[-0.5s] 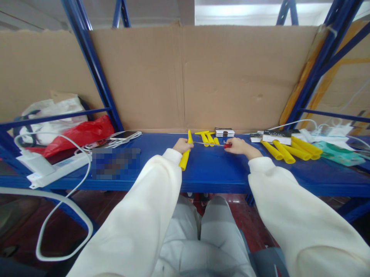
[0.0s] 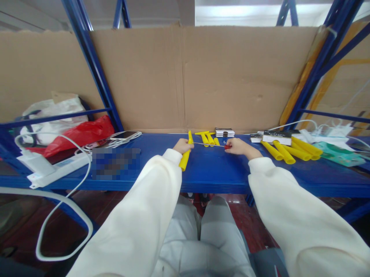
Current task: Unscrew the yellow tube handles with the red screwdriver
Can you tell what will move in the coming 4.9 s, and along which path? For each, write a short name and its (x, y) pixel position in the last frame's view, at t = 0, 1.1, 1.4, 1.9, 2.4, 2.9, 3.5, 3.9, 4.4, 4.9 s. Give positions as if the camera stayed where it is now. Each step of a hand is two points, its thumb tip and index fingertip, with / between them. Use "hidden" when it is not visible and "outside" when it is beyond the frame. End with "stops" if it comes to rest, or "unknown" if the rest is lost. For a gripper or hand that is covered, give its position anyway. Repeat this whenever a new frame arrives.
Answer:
red-handled screwdriver: (222, 146) (222, 147) (222, 146) (222, 145) (223, 145) (220, 151) (214, 150) stops
yellow T-shaped tube handle: (187, 152) (187, 153) (187, 153) (187, 153) (187, 153) (188, 153) (199, 155) stops
left hand: (192, 148)/(192, 148) (193, 149)/(193, 149) (193, 150)/(192, 149) (193, 149)/(192, 149) (192, 150)/(192, 149) (195, 148)/(195, 147) (207, 150)/(207, 149) stops
right hand: (226, 150)/(226, 149) (228, 150)/(227, 149) (228, 150)/(227, 148) (229, 148)/(227, 147) (230, 149)/(228, 146) (225, 152)/(222, 150) (210, 144)/(211, 145) (212, 145)/(212, 146) (220, 141)/(218, 142) (235, 144)/(234, 145)

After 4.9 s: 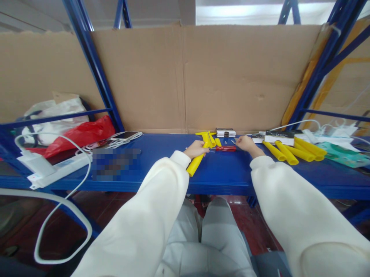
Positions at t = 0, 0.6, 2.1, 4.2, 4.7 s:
red-handled screwdriver: (216, 148) (216, 148) (216, 148) (218, 151) (220, 139)
yellow T-shaped tube handle: (199, 156) (201, 156) (188, 150) stops
left hand: (208, 152)/(208, 151) (211, 152)/(210, 152) (192, 140)/(193, 139) (191, 143)/(187, 138) (190, 143)/(185, 136)
right hand: (236, 144)/(235, 145) (237, 140)/(234, 141) (226, 141)/(223, 145) (220, 152)/(221, 151) (225, 142)/(224, 140)

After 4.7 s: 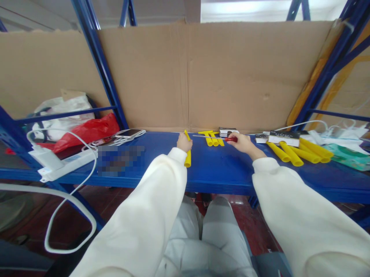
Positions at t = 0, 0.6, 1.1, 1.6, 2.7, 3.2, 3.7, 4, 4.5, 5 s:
left hand: (192, 141)/(188, 135) (195, 142)/(191, 137) (194, 142)/(190, 137) (195, 143)/(192, 137) (195, 143)/(191, 137) (194, 143)/(191, 137) (195, 143)/(192, 137) (197, 145)/(193, 137) stops

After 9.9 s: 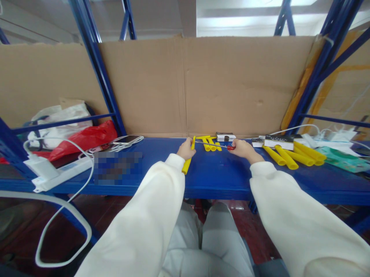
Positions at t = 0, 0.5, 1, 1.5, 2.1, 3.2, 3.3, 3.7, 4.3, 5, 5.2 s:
red-handled screwdriver: (224, 147) (224, 147) (224, 147) (224, 148) (226, 148) (221, 155) stops
yellow T-shaped tube handle: (189, 157) (189, 157) (189, 157) (189, 156) (189, 157) (190, 157) (190, 157) (197, 155) stops
left hand: (194, 151)/(194, 143) (194, 151)/(194, 143) (194, 151)/(194, 143) (194, 151)/(194, 143) (194, 151)/(194, 144) (195, 150)/(196, 143) (195, 149)/(197, 142) (203, 150)/(207, 143) (206, 152)/(212, 144) stops
right hand: (230, 149)/(231, 148) (230, 149)/(230, 148) (230, 150)/(230, 148) (230, 150)/(229, 149) (231, 150)/(229, 150) (219, 154)/(220, 153) (218, 152)/(217, 150) (212, 145)/(209, 143) (213, 145)/(212, 147) (213, 145)/(213, 148) (220, 143)/(219, 145)

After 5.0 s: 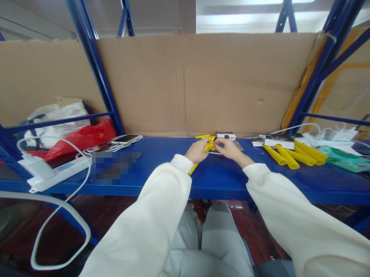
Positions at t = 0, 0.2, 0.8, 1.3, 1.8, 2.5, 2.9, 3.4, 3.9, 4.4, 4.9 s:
yellow T-shaped tube handle: (200, 156) (199, 156) (199, 156) (199, 156) (211, 153) (215, 145) (189, 142) (189, 147) (188, 148) (192, 150) (192, 150)
left hand: (206, 151)/(211, 143) (205, 151)/(210, 142) (206, 151)/(210, 142) (205, 150)/(210, 142) (219, 144)/(218, 138) (222, 136)/(222, 132) (196, 138)/(206, 129) (196, 143)/(206, 135) (198, 145)/(208, 139) (203, 150)/(214, 147) (204, 150)/(215, 147)
right hand: (213, 144)/(213, 147) (220, 142)/(219, 144) (235, 147)/(233, 148) (237, 143)/(234, 143) stops

